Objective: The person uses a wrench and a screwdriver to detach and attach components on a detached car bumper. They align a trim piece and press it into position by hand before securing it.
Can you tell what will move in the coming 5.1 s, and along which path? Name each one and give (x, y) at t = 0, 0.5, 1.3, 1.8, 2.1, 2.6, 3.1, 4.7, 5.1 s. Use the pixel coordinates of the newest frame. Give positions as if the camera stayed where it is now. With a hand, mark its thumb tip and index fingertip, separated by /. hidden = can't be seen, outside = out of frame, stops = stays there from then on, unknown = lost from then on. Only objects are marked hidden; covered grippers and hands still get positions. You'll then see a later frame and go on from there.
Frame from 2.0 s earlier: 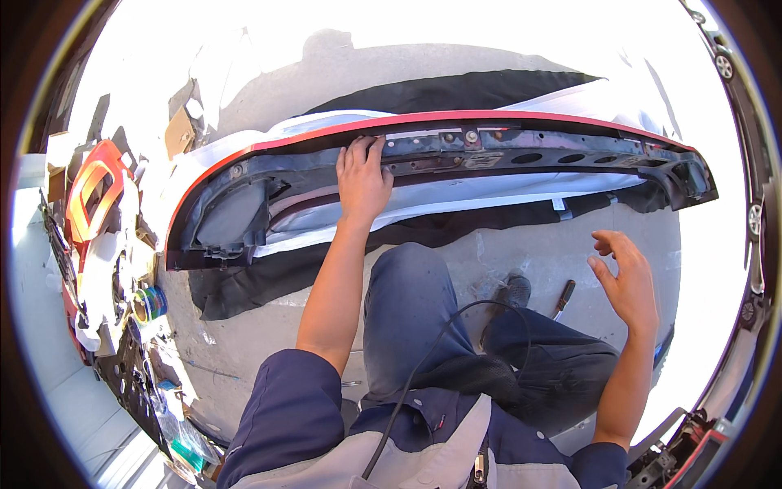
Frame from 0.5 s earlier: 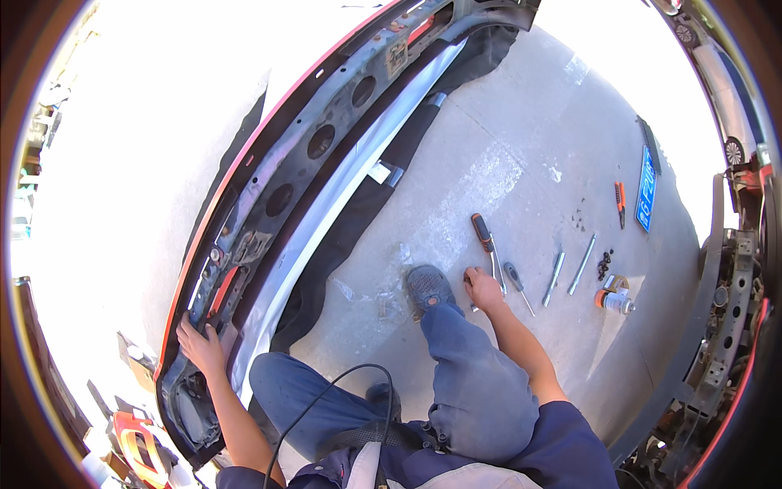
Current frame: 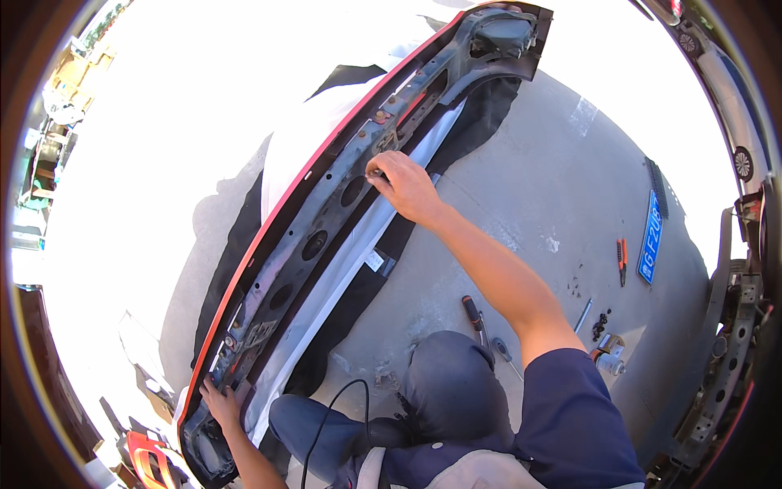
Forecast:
red car bumper with black metal backing: (324, 226) (331, 204) (372, 157) (384, 134) (393, 115) (339, 198) (414, 100) (360, 169) (353, 180)
small dark fastener: (376, 174) (365, 130) (466, 127) (512, 30) (479, 17) (489, 23) (497, 28) hidden hidden
left hand: (224, 390)/(207, 374) (219, 384)/(207, 372) (384, 141)/(362, 123) (378, 147)/(354, 120) (399, 124)/(363, 96) (410, 127)/(375, 105) stops
right hand: (375, 182)/(378, 175) (345, 156)/(343, 151) (450, 128)/(450, 124) (514, 27)/(506, 26) (485, 13)/(478, 17) (465, 19)/(458, 18) (492, 27)/(491, 25) (473, 24)/(480, 25) (475, 24)/(476, 22)

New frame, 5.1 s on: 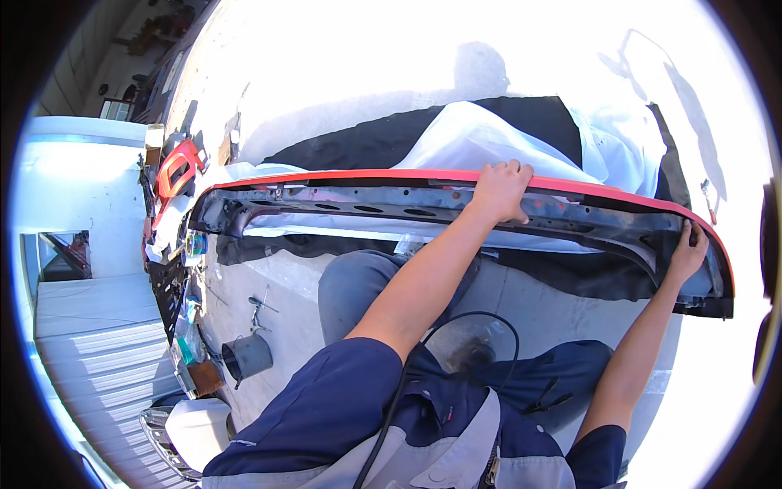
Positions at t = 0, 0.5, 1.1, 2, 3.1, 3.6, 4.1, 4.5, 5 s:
red car bumper with black metal backing: (446, 202) (525, 210) (536, 206) (449, 197) (437, 199) (431, 197) (447, 198) (493, 201) (533, 209)

